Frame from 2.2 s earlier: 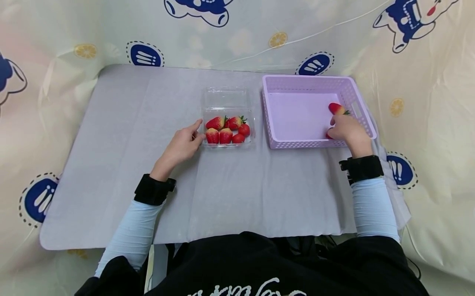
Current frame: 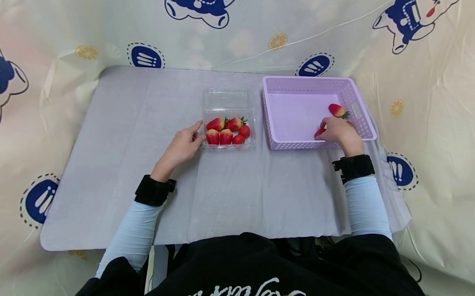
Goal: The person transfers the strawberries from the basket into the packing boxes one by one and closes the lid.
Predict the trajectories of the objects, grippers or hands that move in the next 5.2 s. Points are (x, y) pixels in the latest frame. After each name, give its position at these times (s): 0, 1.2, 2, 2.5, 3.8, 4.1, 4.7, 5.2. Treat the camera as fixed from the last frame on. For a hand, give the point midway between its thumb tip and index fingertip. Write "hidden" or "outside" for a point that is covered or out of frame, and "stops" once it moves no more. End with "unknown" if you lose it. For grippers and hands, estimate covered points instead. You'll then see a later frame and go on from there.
red strawberry: (321, 132) (304, 121) (290, 112) (278, 111) (241, 129) (238, 131) (234, 131) (232, 131)
right hand: (311, 135) (296, 121) (280, 113) (268, 112) (232, 129) (226, 131) stops

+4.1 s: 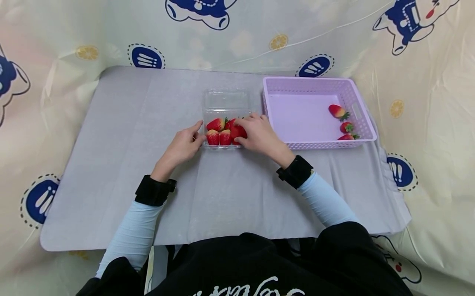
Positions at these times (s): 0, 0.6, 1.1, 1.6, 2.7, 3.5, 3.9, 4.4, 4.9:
right hand: (227, 133) (229, 129) (228, 131) (229, 131) (250, 115) (292, 106) (310, 103) (324, 103) (328, 109)

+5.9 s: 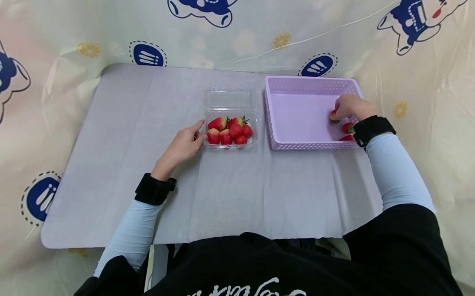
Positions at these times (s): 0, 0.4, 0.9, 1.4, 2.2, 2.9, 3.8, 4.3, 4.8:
red strawberry with yellow shoulder: (334, 116) (329, 115) (331, 122) (332, 124) (319, 118) (302, 112) (287, 105) (273, 107) (257, 116)
right hand: (328, 117) (319, 119) (324, 124) (325, 123) (309, 118) (294, 112) (279, 106) (265, 109) (249, 118)

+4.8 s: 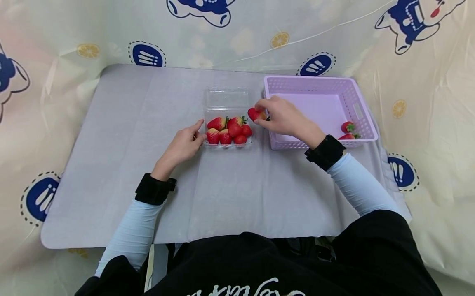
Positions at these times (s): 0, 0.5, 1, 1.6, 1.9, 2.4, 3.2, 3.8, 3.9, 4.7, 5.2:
red strawberry with yellow shoulder: (256, 114) (241, 123) (229, 131) (222, 136) (222, 136) stops
right hand: (248, 117) (233, 126) (220, 132) (215, 138) (214, 138) (214, 137) (217, 139) (218, 138) (218, 137) (222, 132) (225, 129)

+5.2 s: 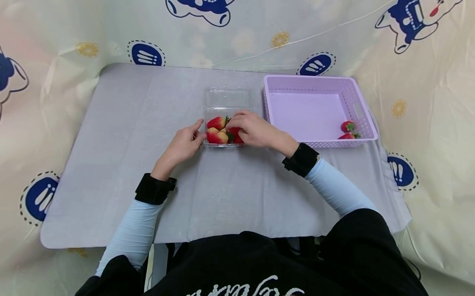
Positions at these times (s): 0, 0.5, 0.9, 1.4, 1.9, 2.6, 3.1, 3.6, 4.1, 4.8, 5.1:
long red strawberry: (347, 136) (347, 136) (347, 136) (347, 136) hidden hidden hidden (337, 137) (333, 135) (329, 133) (328, 132)
right hand: (225, 129) (230, 125) (239, 117) (264, 109) (294, 113) (325, 129) (339, 135) (338, 136) (330, 135) (325, 135) (323, 134)

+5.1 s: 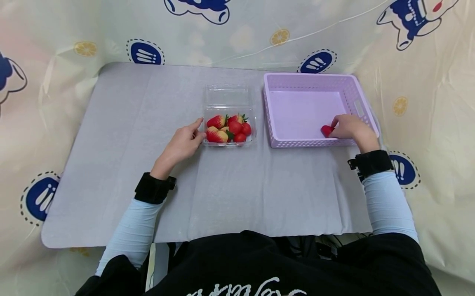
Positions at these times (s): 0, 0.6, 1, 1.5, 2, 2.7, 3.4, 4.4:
long red strawberry: (329, 131) (325, 125) (319, 121) (310, 111) (296, 107) (277, 111) (258, 119) (227, 122)
right hand: (324, 132) (319, 126) (313, 121) (305, 112) (292, 109) (273, 112) (254, 119) (221, 123)

